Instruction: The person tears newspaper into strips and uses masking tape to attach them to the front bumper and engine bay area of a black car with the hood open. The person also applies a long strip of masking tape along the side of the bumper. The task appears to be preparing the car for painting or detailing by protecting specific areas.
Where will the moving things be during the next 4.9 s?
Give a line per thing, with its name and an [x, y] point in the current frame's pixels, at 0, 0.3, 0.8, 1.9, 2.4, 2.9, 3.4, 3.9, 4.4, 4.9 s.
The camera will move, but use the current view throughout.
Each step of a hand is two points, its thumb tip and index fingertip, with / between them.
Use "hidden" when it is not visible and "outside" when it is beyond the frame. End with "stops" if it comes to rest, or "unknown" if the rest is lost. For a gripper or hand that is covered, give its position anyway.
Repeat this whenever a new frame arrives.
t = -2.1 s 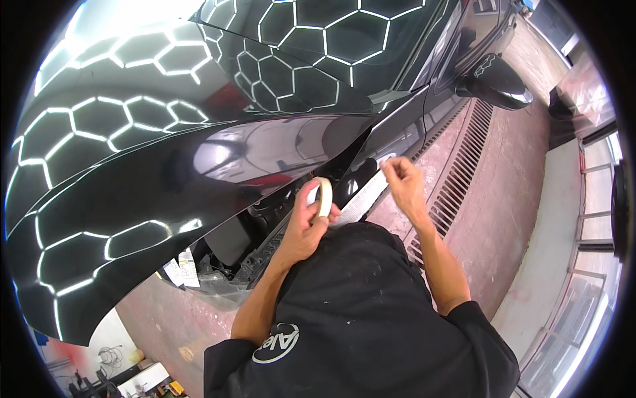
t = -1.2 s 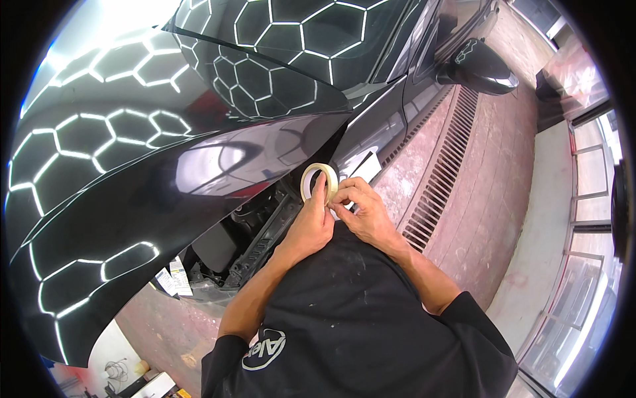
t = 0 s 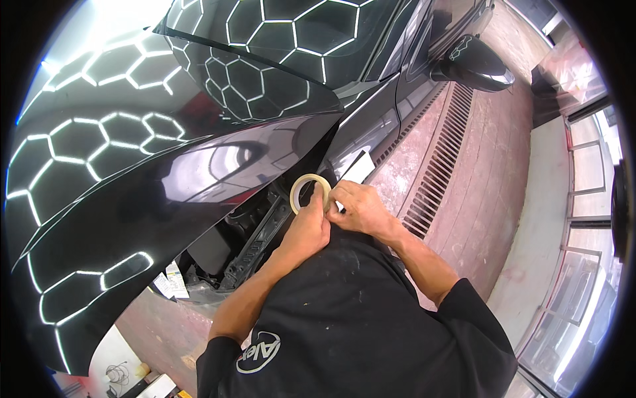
roll of masking tape: [310, 195] [298, 198] [322, 194] [320, 198] [313, 201] [312, 199] [261, 279] [237, 310] [241, 308] [259, 326]
left hand: [323, 215]/[315, 182] [317, 209]/[302, 180] [341, 213]/[344, 174] [338, 214]/[349, 180] [333, 214]/[338, 179] [332, 211]/[336, 176] [281, 285]/[273, 259] [255, 304]/[249, 300] [252, 287]/[249, 290] [270, 310]/[266, 309]
right hand: [332, 203]/[335, 197] [343, 193]/[351, 177] [346, 181]/[362, 155] [359, 172]/[358, 169] [364, 158]/[364, 153] [349, 169]/[358, 153] [324, 199]/[341, 175] [276, 295]/[273, 272] [275, 306]/[265, 286] [272, 310]/[265, 304]

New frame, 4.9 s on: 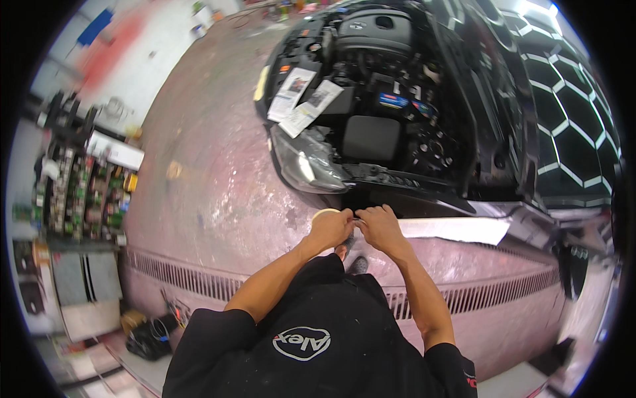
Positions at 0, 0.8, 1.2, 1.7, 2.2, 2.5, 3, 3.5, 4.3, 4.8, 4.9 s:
roll of masking tape: [326, 220] [234, 207] hidden hidden hidden hidden hidden [192, 59] [203, 45] outside outside
long newspaper strip: [437, 229] [362, 265] [265, 211] [206, 160] [208, 119] [206, 105] [204, 95] [201, 64] [218, 51] [240, 35] [259, 39]
folded newspaper with dark group photo: [311, 108] [311, 108] [311, 108] [326, 118] [299, 96] [299, 104] [303, 88] [311, 49] [306, 37] stops
folded newspaper with colour photo: [290, 95] [290, 95] [290, 95] [290, 95] [290, 95] [290, 99] [296, 80] [305, 46] hidden hidden hidden
left hand: [354, 223]/[349, 218] [240, 238]/[262, 203] [206, 185]/[216, 186] [173, 146]/[178, 146] [179, 108]/[184, 110] [180, 96]/[184, 99] [184, 82]/[189, 84] [190, 62]/[193, 64] [199, 55]/[198, 55] [240, 17]/[244, 10] [245, 17]/[248, 7]
right hand: [360, 224]/[359, 215] [283, 212]/[270, 199] [208, 170]/[208, 146] [317, 123]/[335, 131] [297, 101]/[308, 102] [295, 111]/[311, 113] [300, 95]/[304, 99] [311, 54]/[314, 57] [229, 54]/[241, 48] [237, 42]/[241, 44] [257, 40]/[261, 42]

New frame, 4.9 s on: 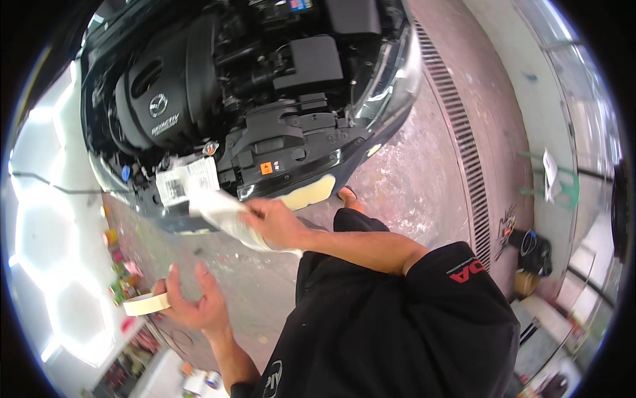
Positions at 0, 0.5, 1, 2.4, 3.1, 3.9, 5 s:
roll of masking tape: [147, 303] [201, 207] [193, 195] [406, 187] [447, 116] [495, 153] [513, 143]
long newspaper strip: [237, 221] [319, 200] [240, 75] [305, 107] stops
left hand: [202, 263]/[176, 263] [249, 224]/[266, 192] [256, 168]/[204, 150] [405, 196]/[402, 164] [453, 108]/[438, 96] [489, 142]/[486, 147] [510, 135]/[505, 138]
right hand: [242, 217]/[241, 213] [258, 218]/[257, 213] [236, 99]/[228, 100] [417, 192]/[412, 176] [452, 42]/[449, 43] outside outside

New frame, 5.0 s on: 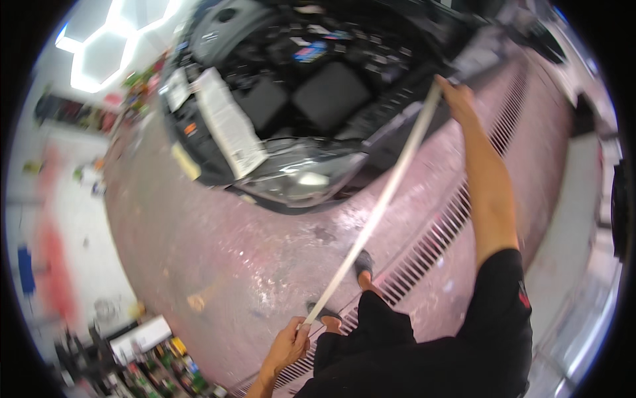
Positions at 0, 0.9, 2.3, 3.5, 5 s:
left hand: [307, 326]/[307, 323] outside outside outside [230, 396]/[227, 396]
right hand: [442, 78]/[450, 94] [449, 81]/[462, 95] [440, 90]/[442, 94] [434, 100]/[431, 104] [420, 132]/[417, 140]

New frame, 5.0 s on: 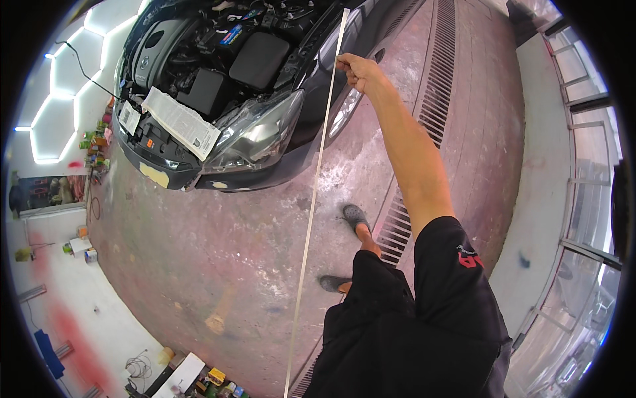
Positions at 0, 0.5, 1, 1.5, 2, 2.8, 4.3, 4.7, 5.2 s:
right hand: [337, 56]/[337, 63] [338, 48]/[338, 54] [334, 55]/[335, 61] [333, 64]/[334, 70] [329, 80]/[328, 85] [325, 104]/[324, 110] [314, 138]/[313, 142] [313, 148]/[312, 153] [309, 170]/[310, 175]

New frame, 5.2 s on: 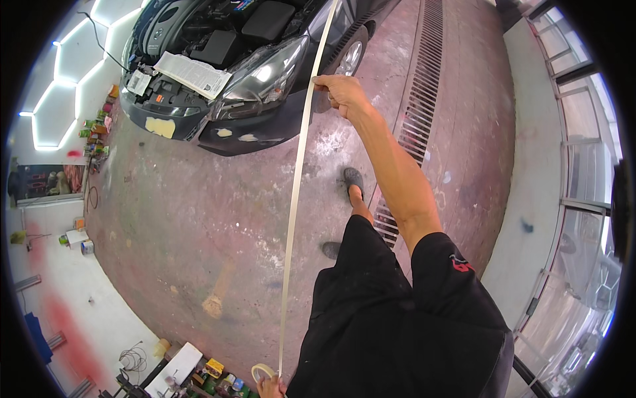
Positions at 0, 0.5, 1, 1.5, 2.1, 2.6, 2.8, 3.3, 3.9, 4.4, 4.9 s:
roll of masking tape: [264, 376] [262, 377] [259, 373] [252, 370] [249, 369] stops
right hand: [316, 80]/[316, 86] [310, 95]/[310, 101] [309, 105]/[307, 110] [303, 120]/[302, 125] [296, 136]/[295, 142] [297, 147]/[297, 153] [294, 154]/[294, 160] [292, 166]/[290, 169] [291, 177]/[291, 182] [287, 193]/[287, 196] [280, 217]/[278, 218]

